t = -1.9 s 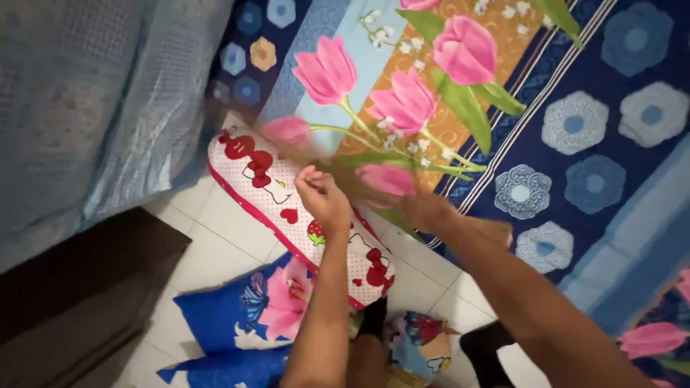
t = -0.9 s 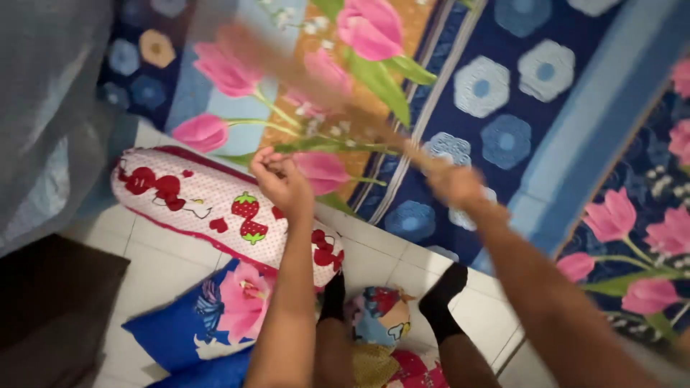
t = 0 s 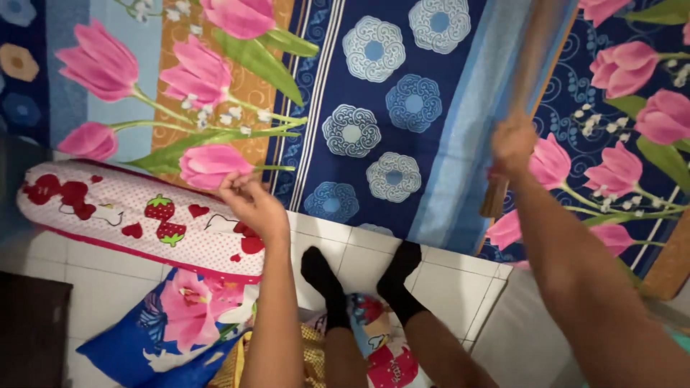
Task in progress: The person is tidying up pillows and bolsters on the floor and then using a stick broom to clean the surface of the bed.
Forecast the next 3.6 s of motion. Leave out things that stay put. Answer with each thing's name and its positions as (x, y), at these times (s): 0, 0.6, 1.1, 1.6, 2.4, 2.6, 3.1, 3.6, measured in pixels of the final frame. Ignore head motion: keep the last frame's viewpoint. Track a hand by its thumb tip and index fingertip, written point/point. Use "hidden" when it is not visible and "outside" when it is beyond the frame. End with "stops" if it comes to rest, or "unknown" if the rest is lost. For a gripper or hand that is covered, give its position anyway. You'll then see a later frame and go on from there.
brown stick broom: (530, 59) (320, 74) (162, 203) (233, 31) (314, 174) (239, 217) (487, 151) (596, 164)
left hand: (248, 178)/(239, 172) (212, 200)/(206, 195) (139, 267)/(126, 268) (140, 269)/(133, 267) (202, 230)/(198, 228) (224, 224)/(219, 219) (374, 173)/(373, 166) (517, 149)/(522, 140)
right hand: (487, 123)/(489, 124) (398, 132)/(401, 130) (283, 193)/(278, 189) (285, 91)/(287, 77) (386, 233)/(387, 229) (335, 246)/(334, 230) (454, 220)/(456, 222) (525, 201)/(536, 198)

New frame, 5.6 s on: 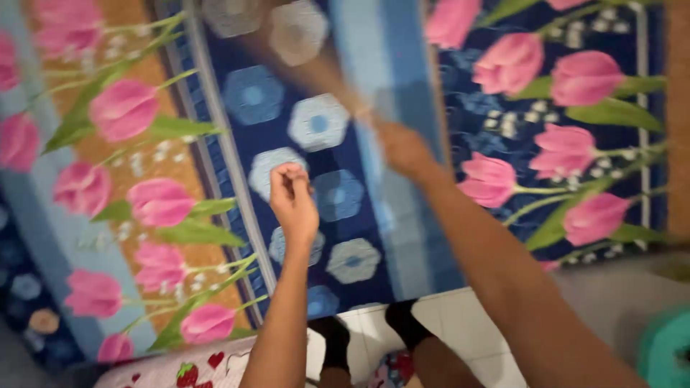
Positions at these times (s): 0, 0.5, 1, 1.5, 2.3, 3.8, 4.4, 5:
brown stick broom: (323, 81) (664, 177) (609, 194) (416, 163) (607, 111) outside outside outside
left hand: (300, 171)/(302, 170) (441, 148)/(442, 148) (446, 142)/(447, 142) (446, 205)/(444, 205) (521, 162)/(523, 165) outside outside outside
right hand: (394, 134)/(389, 130) (569, 194)/(591, 192) (520, 226)/(533, 224) (450, 261)/(452, 241) (550, 249)/(590, 216) outside outside outside

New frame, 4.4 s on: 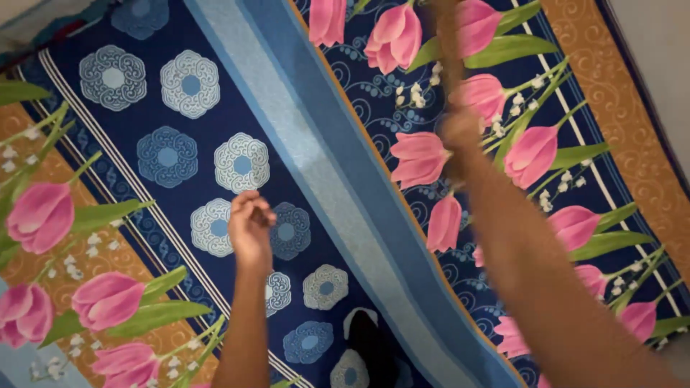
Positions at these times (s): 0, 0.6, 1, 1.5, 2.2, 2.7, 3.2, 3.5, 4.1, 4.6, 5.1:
brown stick broom: (450, 48) (454, 76) (424, 109) (589, 279) (649, 334) (638, 296) outside (187, 329) outside (117, 283) (96, 228)
left hand: (249, 203)/(255, 194) (264, 201)/(282, 189) (294, 212)/(311, 202) (412, 257)/(425, 250) (524, 360)/(533, 349) outside outside outside outside outside outside
right hand: (443, 112)/(448, 113) (442, 153)/(448, 150) (415, 174)/(433, 164) (513, 315)/(509, 315) outside (595, 376)/(619, 359) (325, 377)/(319, 363) (282, 343)/(273, 333) outside (185, 288)/(170, 279) (176, 251)/(171, 238)

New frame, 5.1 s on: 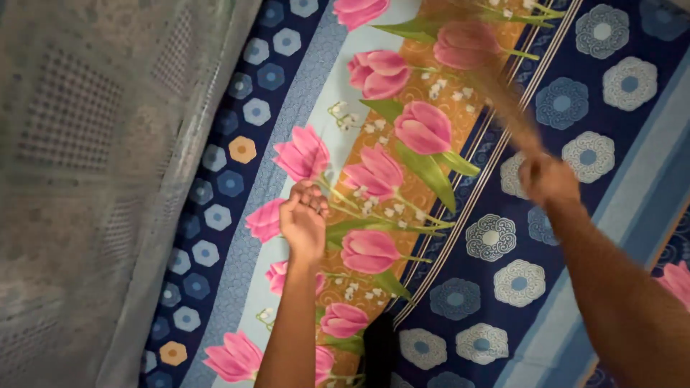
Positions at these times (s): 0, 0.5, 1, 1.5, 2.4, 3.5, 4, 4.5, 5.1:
brown stick broom: (498, 97) (287, 258) (619, 241) outside outside outside (399, 381) outside outside
left hand: (294, 197)/(307, 185) (306, 211)/(320, 200) (401, 261)/(413, 251) outside outside outside outside outside outside
right hand: (521, 169)/(521, 157) (367, 274)/(360, 264) (567, 302)/(577, 307) outside outside outside outside outside outside

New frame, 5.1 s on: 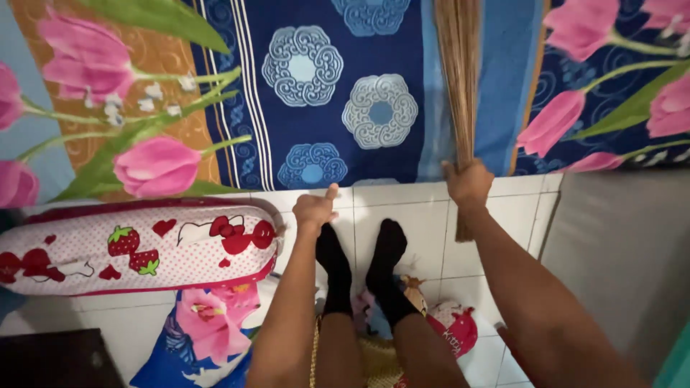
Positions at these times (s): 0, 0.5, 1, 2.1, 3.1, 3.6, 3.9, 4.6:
brown stick broom: (460, 70) (382, 78) (540, 87) outside (191, 163) (231, 208) (392, 33) (613, 189)
left hand: (336, 189)/(329, 206) (329, 197)/(327, 201) (341, 185)/(340, 171) (48, 274)/(40, 278) (97, 278)/(90, 281) (213, 193)/(207, 192) (277, 155)/(276, 156) (498, 186)/(495, 186)
right hand: (442, 164)/(462, 167) (440, 179)/(447, 172) (476, 138)/(448, 165) (229, 23)/(261, 27) (299, 188)/(306, 178) (381, 222)/(381, 213) (379, 171)/(381, 187) (518, 253)/(506, 266)

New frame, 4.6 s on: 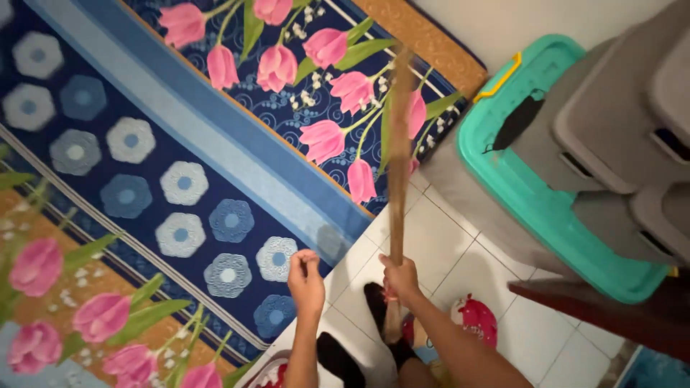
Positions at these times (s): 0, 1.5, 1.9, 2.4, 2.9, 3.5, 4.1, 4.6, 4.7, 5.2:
brown stick broom: (399, 183) hidden hidden outside outside outside outside outside outside hidden
left hand: (310, 253)/(311, 254) outside outside outside outside outside outside outside outside outside
right hand: (381, 254)/(386, 265) outside outside outside outside outside outside outside outside outside

